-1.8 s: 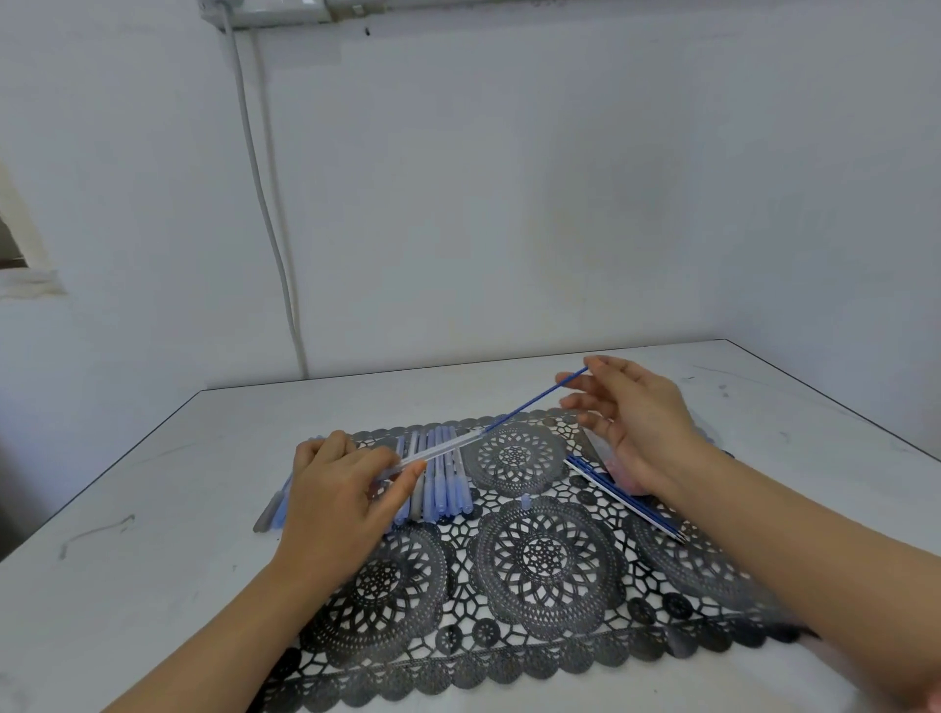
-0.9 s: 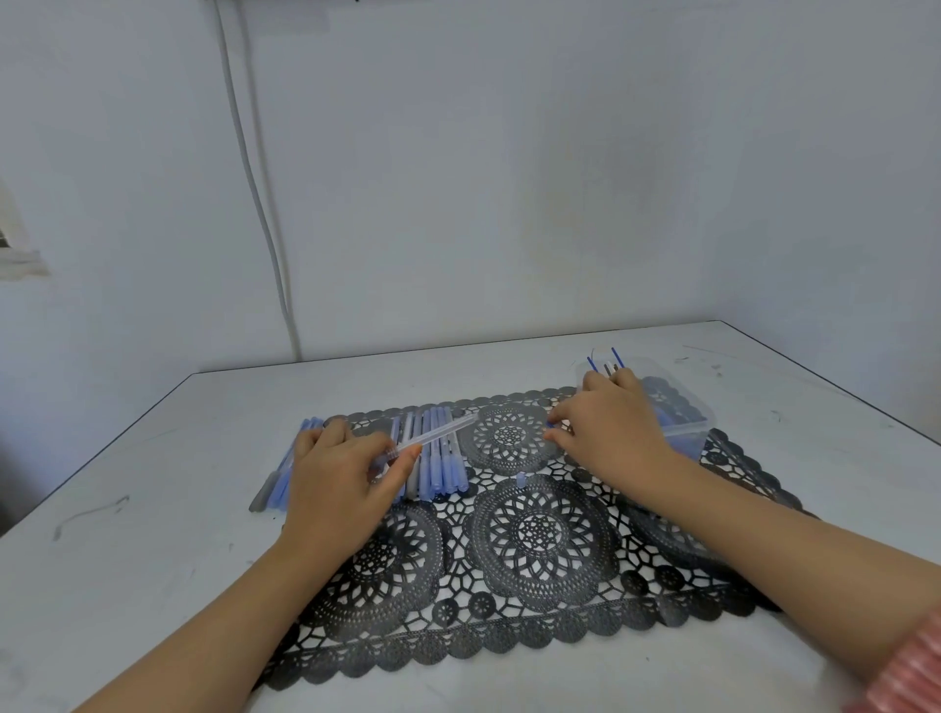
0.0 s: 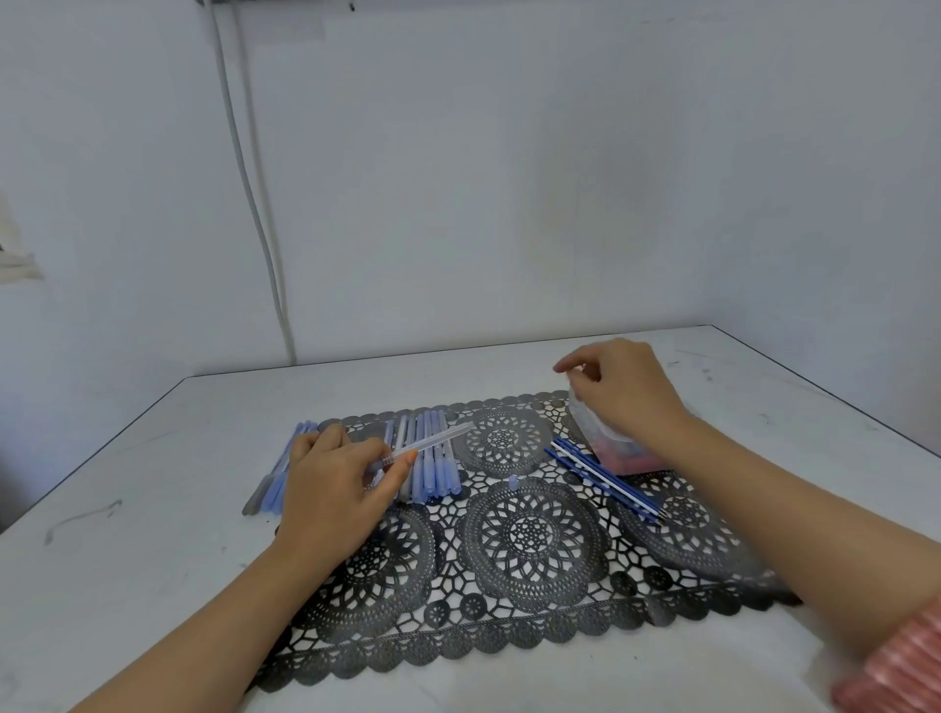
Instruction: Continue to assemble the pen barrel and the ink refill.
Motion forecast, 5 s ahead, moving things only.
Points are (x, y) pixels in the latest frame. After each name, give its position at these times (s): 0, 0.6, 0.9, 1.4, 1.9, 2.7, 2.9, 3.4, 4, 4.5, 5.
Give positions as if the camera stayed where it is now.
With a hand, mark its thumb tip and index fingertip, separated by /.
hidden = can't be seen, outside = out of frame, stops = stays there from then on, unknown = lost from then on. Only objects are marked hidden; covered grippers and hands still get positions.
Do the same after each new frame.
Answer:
translucent pen barrel: (421, 445) (425, 447) (426, 448) (426, 448) (424, 444) (419, 441) (420, 442) (422, 446) (423, 444) (427, 447) (441, 456)
blue ink refill: (594, 380) (594, 380) (599, 386) (572, 345) (560, 367) (541, 401) (540, 403) (542, 409) (515, 403) (460, 433) (447, 451)
right hand: (570, 364)/(551, 366) (602, 404)/(619, 399) (611, 405)/(619, 400) (572, 354)/(558, 337) (527, 377)/(520, 371) (562, 426)/(485, 389) (558, 431)/(481, 391) (548, 431)/(479, 396) (518, 400)/(531, 395) (539, 429)/(508, 413) (507, 441)/(490, 433)

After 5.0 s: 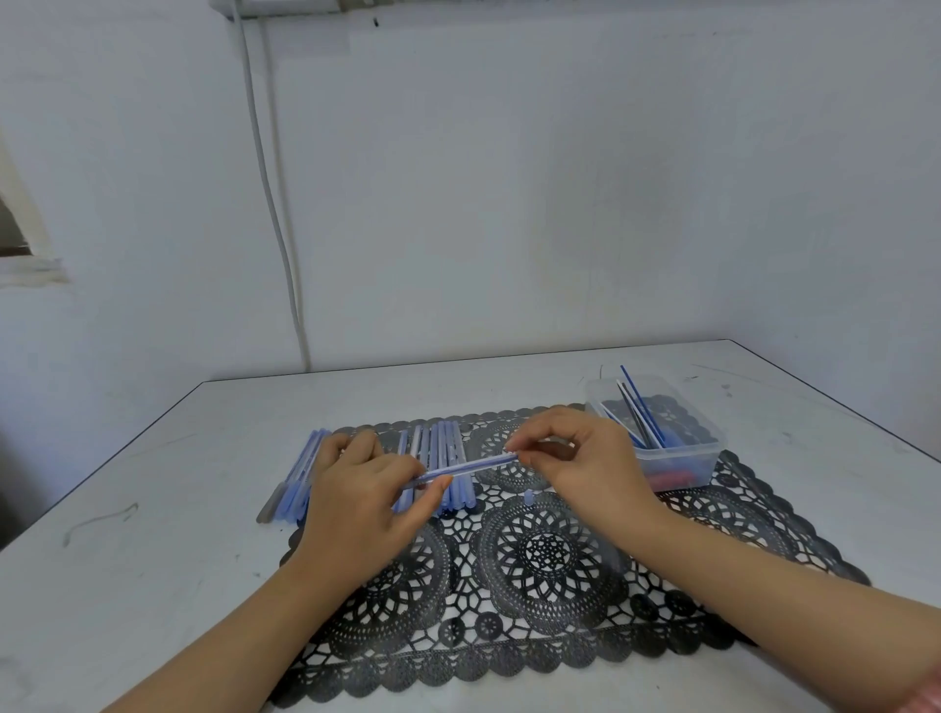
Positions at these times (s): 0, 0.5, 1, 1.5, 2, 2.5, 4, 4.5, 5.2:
small blue pen end cap: (528, 497) (528, 497) (528, 491) (529, 485) (513, 451) stops
right hand: (523, 455)/(508, 447) (535, 449)/(515, 438) (506, 486)/(505, 462) (525, 482)/(507, 477) (517, 454)/(502, 436) (514, 459)/(497, 441) (518, 442)/(510, 447) (517, 450)/(505, 447) (521, 440)/(513, 456)

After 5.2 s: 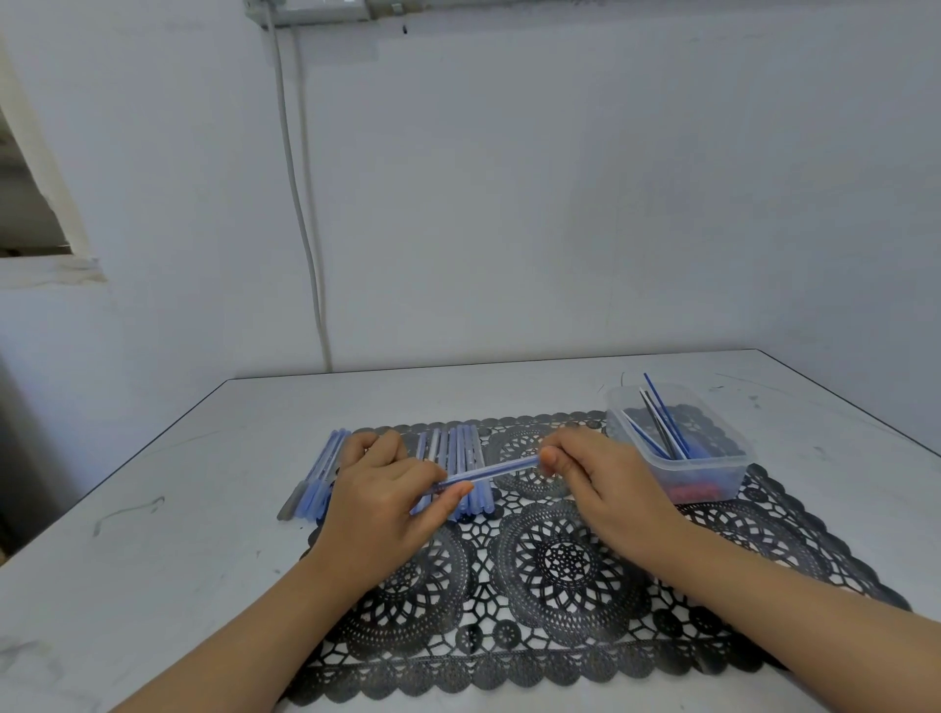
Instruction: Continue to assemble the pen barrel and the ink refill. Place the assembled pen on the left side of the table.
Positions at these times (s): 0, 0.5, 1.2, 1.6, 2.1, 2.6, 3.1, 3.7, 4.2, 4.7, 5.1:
translucent pen barrel: (485, 472) (482, 469) (486, 476) (482, 472) (332, 382) (297, 452) (301, 467) (287, 478) stops
blue ink refill: (488, 470) (487, 468) (489, 476) (485, 472) (333, 379) (301, 448) (303, 463) (290, 475) stops
small blue pen end cap: (540, 460) (538, 456) (543, 465) (539, 464) (351, 333) (328, 421) (323, 436) stops
translucent pen barrel: (482, 473) (482, 473) (482, 473) (482, 473) (482, 473) (482, 473) (482, 473) (482, 473) (482, 473) (481, 471) (504, 471)
left hand: (464, 472)/(436, 483) (463, 469)/(436, 480) (469, 471)/(443, 475) (461, 469)/(438, 475) (321, 409)/(323, 403) (272, 471)/(280, 487) (289, 472)/(281, 497) (255, 483)/(284, 465) (259, 484)/(292, 465) (256, 485)/(291, 464) (250, 482)/(285, 459)
right hand: (542, 446)/(534, 462) (541, 455)/(530, 454) (549, 452)/(551, 482) (536, 447)/(528, 478) (495, 554)/(507, 459) (492, 558)/(504, 462) (494, 559)/(504, 463) (489, 558)/(502, 466) (490, 449)/(491, 453) (480, 448)/(491, 436) (490, 442)/(483, 434)

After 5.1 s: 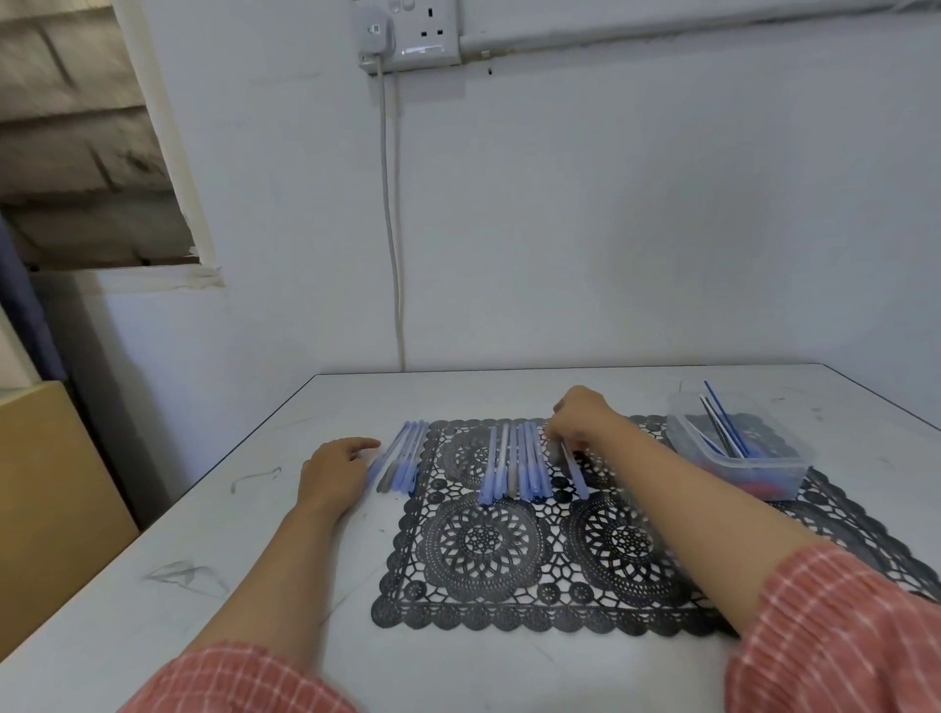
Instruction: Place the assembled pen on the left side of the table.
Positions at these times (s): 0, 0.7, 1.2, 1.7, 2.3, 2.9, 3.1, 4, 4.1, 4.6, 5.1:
translucent pen barrel: (570, 463) (537, 436) (543, 442) (545, 443) (544, 442) (548, 444) (541, 439) stops
left hand: (351, 459)/(377, 442) (561, 457)/(537, 427) (525, 444)/(519, 443) (524, 439)/(518, 442) (520, 435)/(515, 451) (523, 438)/(516, 451) (519, 431)/(509, 444) (513, 433)/(503, 441) stops
right hand: (558, 437)/(550, 430) (575, 416)/(574, 410) (588, 438)/(573, 427) (602, 443)/(586, 447) (598, 443)/(584, 437) (596, 446)/(583, 421) (585, 448)/(572, 416) (591, 450)/(574, 414) (595, 450)/(576, 421) (607, 451)/(581, 436) (605, 452)/(584, 436)

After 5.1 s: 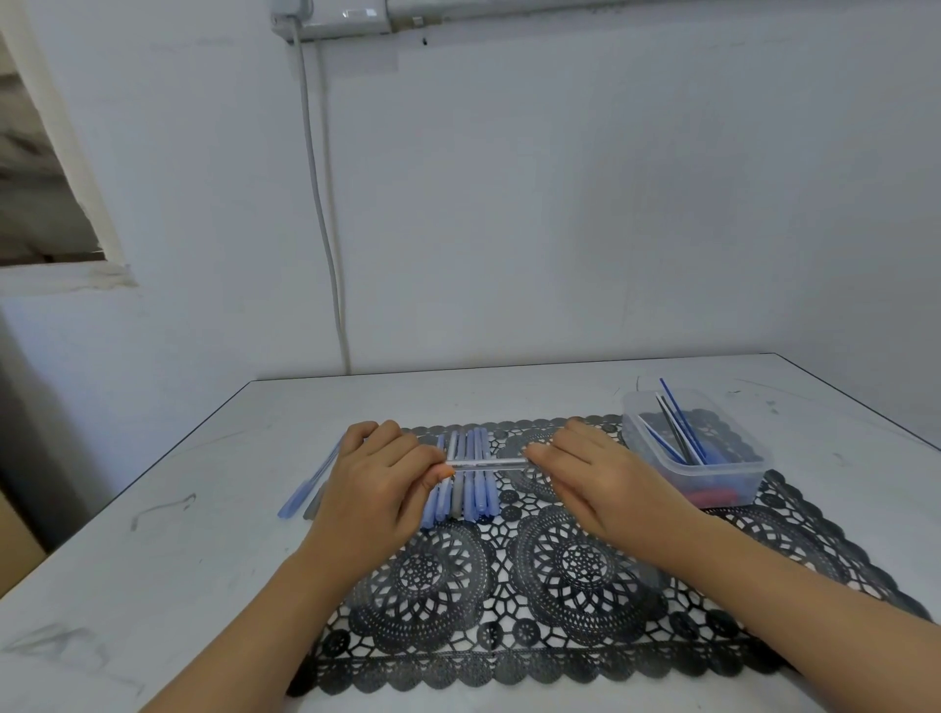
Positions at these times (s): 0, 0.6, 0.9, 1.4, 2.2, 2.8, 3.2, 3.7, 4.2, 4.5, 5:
translucent pen barrel: (473, 463) (471, 458) (466, 447) (462, 446) (461, 451) (463, 453) (465, 454) (463, 447) (469, 454) (472, 465) (472, 472)
black ink refill: hidden hidden (509, 438) (509, 437) (508, 442) (511, 445) (515, 448) (564, 408) (582, 441) (592, 459) (622, 488)
left hand: (443, 454)/(439, 461) (440, 449)/(437, 457) (430, 444)/(428, 451) (429, 444)/(427, 451) (435, 445)/(428, 453) (436, 449)/(428, 453) (438, 453)/(431, 454) (435, 456)/(436, 445) (444, 464)/(441, 464) (456, 470)/(449, 472) (453, 483)/(451, 480)
right hand: (552, 467)/(529, 449) (556, 456)/(519, 436) (552, 416)/(528, 371) (585, 441)/(571, 448) (563, 493)/(548, 490) (549, 447)/(537, 413) (558, 442)/(553, 441) (612, 380)/(604, 381) (600, 390)/(588, 382) (573, 450)/(565, 440) (584, 466)/(580, 456)

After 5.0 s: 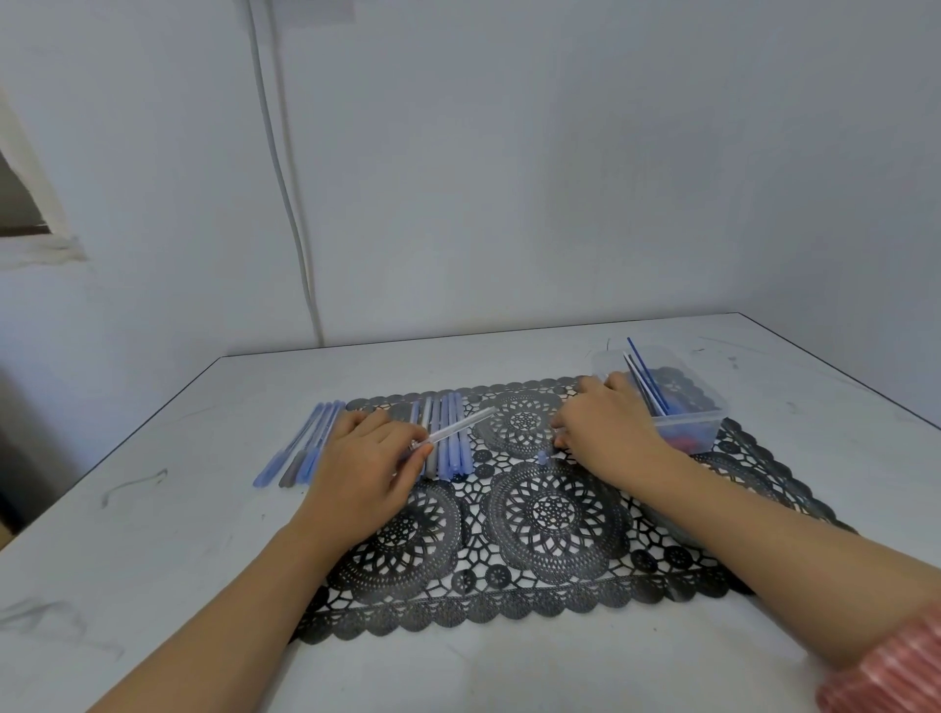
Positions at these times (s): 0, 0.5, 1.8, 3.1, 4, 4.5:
translucent pen barrel: (444, 432) (439, 434) (437, 427) (433, 410) (440, 416) (440, 415)
black ink refill: (590, 442) (619, 469) (619, 469) hidden hidden hidden
black ink refill: hidden hidden (603, 329) (543, 385) (511, 402) (508, 400)
left hand: (426, 443)/(425, 441) (429, 437)/(423, 441) (425, 431)/(418, 435) (401, 421)/(409, 408) (414, 417)/(417, 410) (413, 417)/(417, 409)
right hand: (554, 424)/(551, 414) (638, 360)/(615, 359) (607, 335)/(594, 323) (573, 414)/(503, 366) (558, 422)/(522, 385) (536, 389)/(533, 386)

